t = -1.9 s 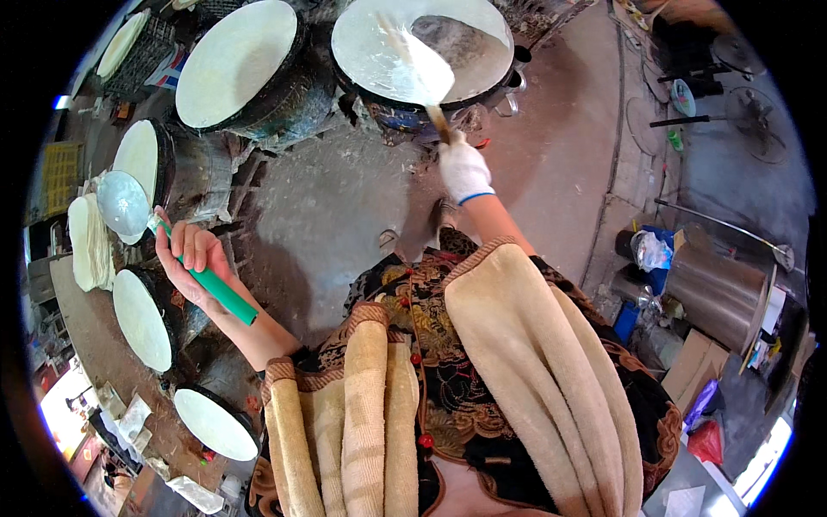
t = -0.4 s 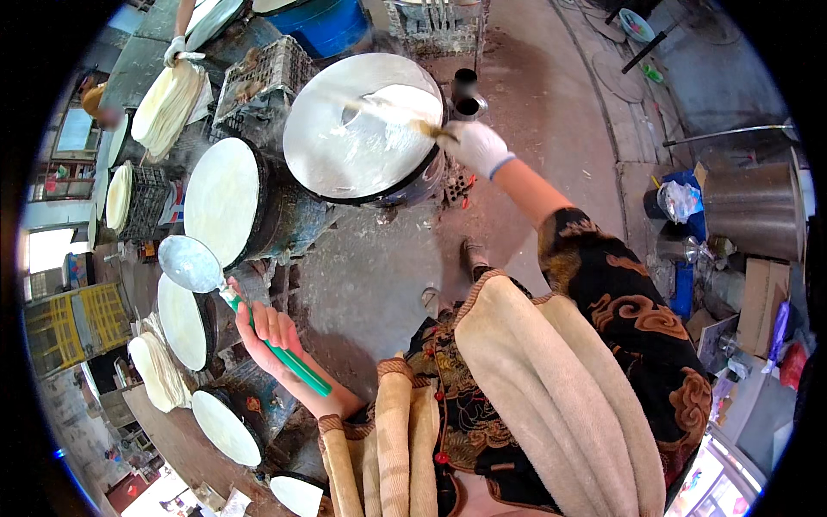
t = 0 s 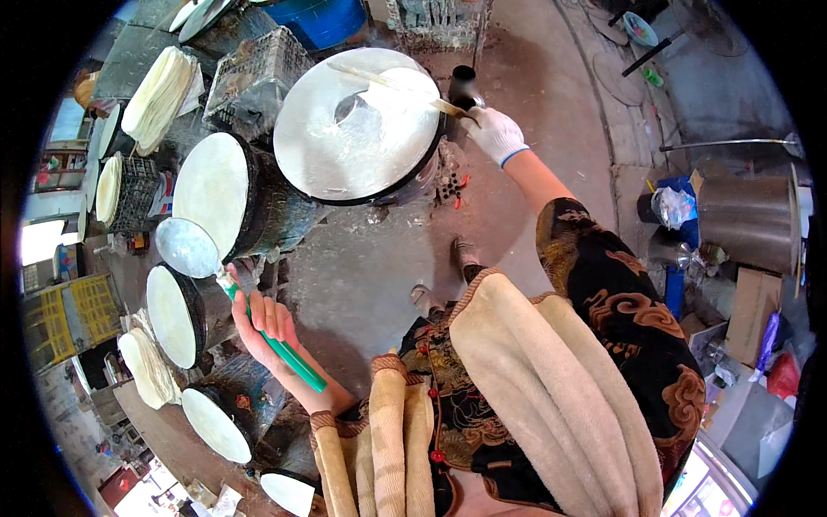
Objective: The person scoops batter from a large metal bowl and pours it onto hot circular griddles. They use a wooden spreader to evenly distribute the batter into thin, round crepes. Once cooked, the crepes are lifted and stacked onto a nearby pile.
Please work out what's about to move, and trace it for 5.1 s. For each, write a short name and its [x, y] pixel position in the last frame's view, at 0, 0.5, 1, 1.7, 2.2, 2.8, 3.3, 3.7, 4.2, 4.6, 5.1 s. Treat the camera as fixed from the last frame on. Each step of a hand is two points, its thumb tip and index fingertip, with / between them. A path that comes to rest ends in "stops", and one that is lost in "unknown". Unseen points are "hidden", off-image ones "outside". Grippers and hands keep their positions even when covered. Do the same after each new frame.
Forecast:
metal ladle with green handle: [226, 282] [239, 284] [296, 258] [310, 186] [333, 155] [311, 168] [217, 253] [288, 317] [298, 331] [304, 345] [304, 360]
long flat wooden spreader: [401, 90] [396, 74] [376, 124] [369, 104] [375, 144] [375, 124] [416, 180] [408, 191] [421, 195] [438, 168] [399, 160]
left hand: [234, 298]/[231, 266] [247, 298]/[241, 266] [300, 266]/[302, 246] [313, 187]/[318, 192] [345, 152]/[344, 154] [323, 164]/[322, 170] [223, 256]/[225, 238] [290, 318]/[292, 308] [300, 331]/[301, 321] [309, 348]/[309, 337] [309, 360]/[310, 354]
right hand: [465, 121]/[472, 119] [437, 107]/[443, 97] [420, 141]/[415, 139] [421, 125]/[415, 122] [403, 192]/[403, 181] [421, 152]/[417, 145] [459, 204]/[451, 193] [498, 213]/[485, 193] [511, 219]/[497, 198] [518, 203]/[503, 183] [462, 225]/[460, 198]

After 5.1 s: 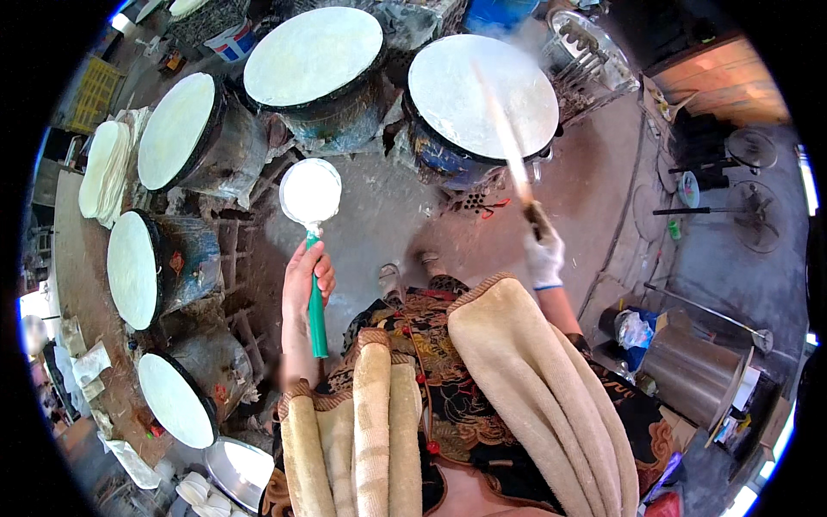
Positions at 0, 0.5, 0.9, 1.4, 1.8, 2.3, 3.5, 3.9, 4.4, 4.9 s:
metal ladle with green handle: [313, 239] [308, 299] [311, 336] [299, 312] [309, 379] [282, 451] [229, 479] [221, 476] [234, 479] [257, 500]
long flat wooden spreader: [509, 145] [291, 314] [296, 353] [284, 327] [303, 396] [288, 465] [232, 483] [224, 482] [239, 487] [255, 498]
left hand: [318, 242]/[323, 237] [322, 308]/[321, 315] [326, 335]/[334, 355] [315, 310]/[317, 323] [319, 373]/[330, 388] [288, 446]/[297, 451] [226, 483]/[233, 483] [219, 481]/[220, 476] [233, 485]/[233, 479] [253, 504]/[252, 493]
right hand: [519, 224]/[530, 204] [361, 184]/[378, 180] [405, 115]/[407, 111] [509, 188]/[512, 177] [396, 227]/[402, 223] [249, 365]/[264, 361] [176, 216]/[178, 202] [205, 242]/[209, 235] [243, 147]/[241, 151] [268, 161]/[268, 163]

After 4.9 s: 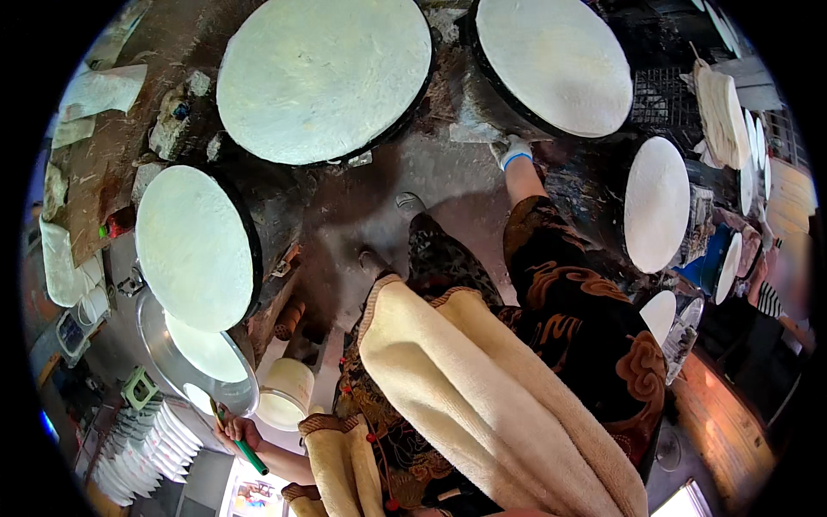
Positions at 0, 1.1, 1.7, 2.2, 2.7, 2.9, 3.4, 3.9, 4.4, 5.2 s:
metal ladle with green handle: [220, 419] [226, 395] [215, 378] [213, 369] [215, 400] [225, 374] [234, 361] [248, 430] [259, 437] [204, 354]
long flat wooden spreader: [217, 415] [225, 403] [201, 360] [235, 252] [213, 290] [210, 301] [224, 373] [249, 437] [260, 445] [200, 359]
left hand: [213, 421]/[215, 405] [220, 400]/[225, 403] [216, 375]/[217, 368] [230, 373]/[209, 372] [209, 397]/[217, 399] [219, 377]/[229, 381] [245, 368]/[252, 373] [251, 435]/[256, 434] [263, 439]/[265, 438] [208, 353]/[216, 355]
right hand: [512, 138]/[509, 138] [430, 189]/[425, 193] [230, 365]/[220, 354] [319, 308]/[309, 287] [304, 335]/[290, 319] [298, 340]/[284, 317] [281, 345]/[276, 334] [403, 90]/[382, 110] [439, 12]/[427, 24] [504, 261]/[503, 266]

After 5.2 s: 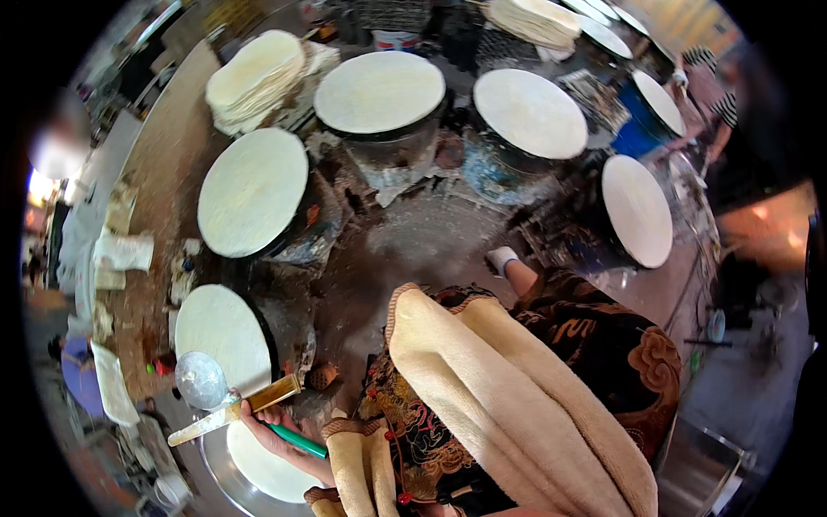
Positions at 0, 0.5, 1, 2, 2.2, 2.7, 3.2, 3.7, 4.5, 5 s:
metal ladle with green handle: [236, 406] [240, 402] [252, 417] [259, 467] [276, 499] outside [245, 489] [196, 387] [167, 350] [152, 337]
long flat wooden spreader: [234, 411] [235, 408] [254, 440] [280, 465] [302, 490] outside [271, 489] [242, 435] [220, 411] [212, 397]
thin round crepe: [253, 191] [253, 191] [253, 191] [253, 191] [253, 191] [253, 191] [253, 191] [253, 191] [257, 200] [228, 185]
left hand: [240, 405]/[247, 405] [240, 402]/[252, 411] [258, 435]/[276, 443] [281, 450]/[291, 452] [304, 478]/[313, 479] outside [272, 482]/[282, 485] [243, 432]/[251, 435] [222, 406]/[218, 398] [216, 392]/[223, 395]
right hand: [485, 262]/[487, 267] [482, 250]/[481, 254] [416, 185]/[410, 186] [405, 199]/[401, 202] [384, 280]/[381, 284] [315, 395]/[320, 386] [324, 188]/[324, 185] [307, 149]/[316, 127] [293, 145]/[303, 143] [229, 129]/[239, 126]

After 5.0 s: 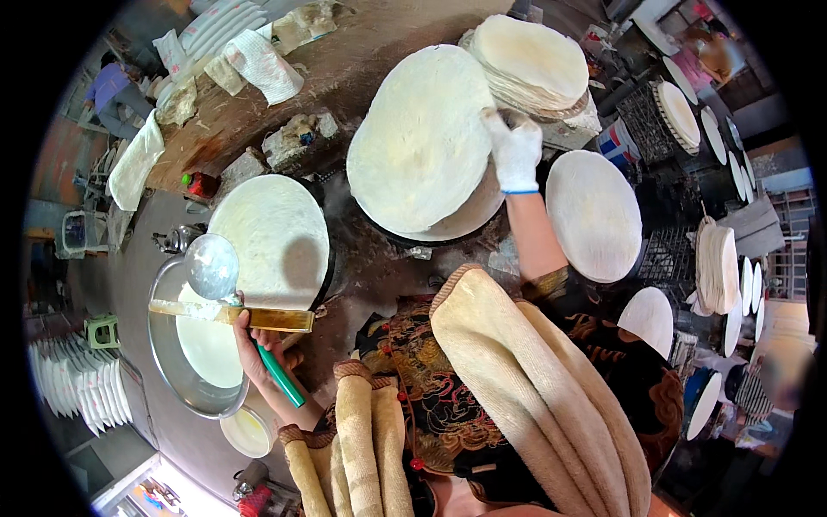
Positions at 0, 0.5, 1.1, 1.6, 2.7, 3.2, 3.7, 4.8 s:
metal ladle with green handle: [239, 308] [268, 283] [241, 347] [215, 377] [239, 425] hidden hidden hidden
long flat wooden spreader: [231, 314] [255, 312] [255, 315] [245, 349] hidden hidden hidden hidden
thin round crepe: [424, 138] [529, 60] [529, 60] [529, 60] hidden hidden hidden hidden
left hand: [239, 312]/[244, 323] [265, 312]/[263, 292] [285, 306]/[286, 308] [243, 357]/[237, 356] [374, 496]/[354, 484] outside outside outside
right hand: [487, 112]/[494, 115] [516, 93]/[521, 97] [348, 288]/[329, 273] [261, 352]/[266, 354] [368, 483]/[361, 490] outside outside outside

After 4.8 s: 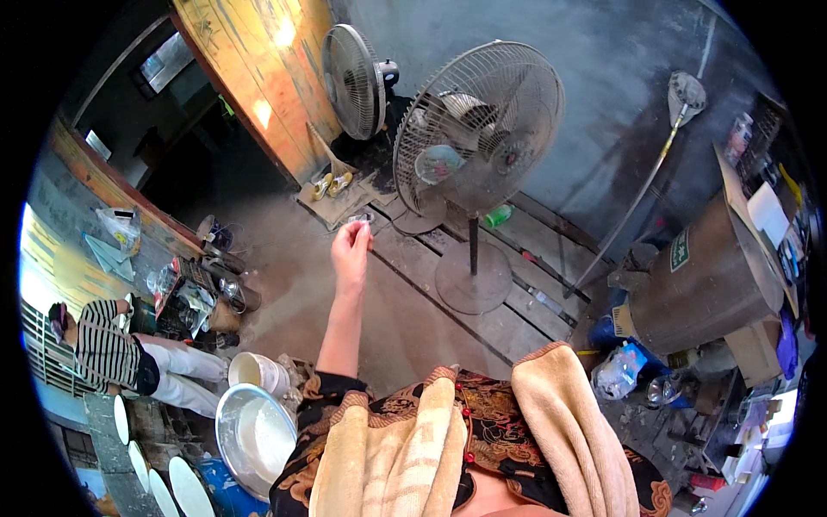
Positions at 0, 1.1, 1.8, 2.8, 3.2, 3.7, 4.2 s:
left hand: [364, 224]/[367, 224] [422, 125]/[418, 130] [421, 127]/[417, 129] [417, 145]/[420, 147] [416, 219]/[416, 223] [563, 290]/[560, 294] outside
right hand: [522, 323]/[525, 328] [490, 220]/[494, 228] [493, 236]/[496, 242] [434, 445]/[433, 453] [483, 471]/[480, 472] [478, 504]/[474, 502] outside

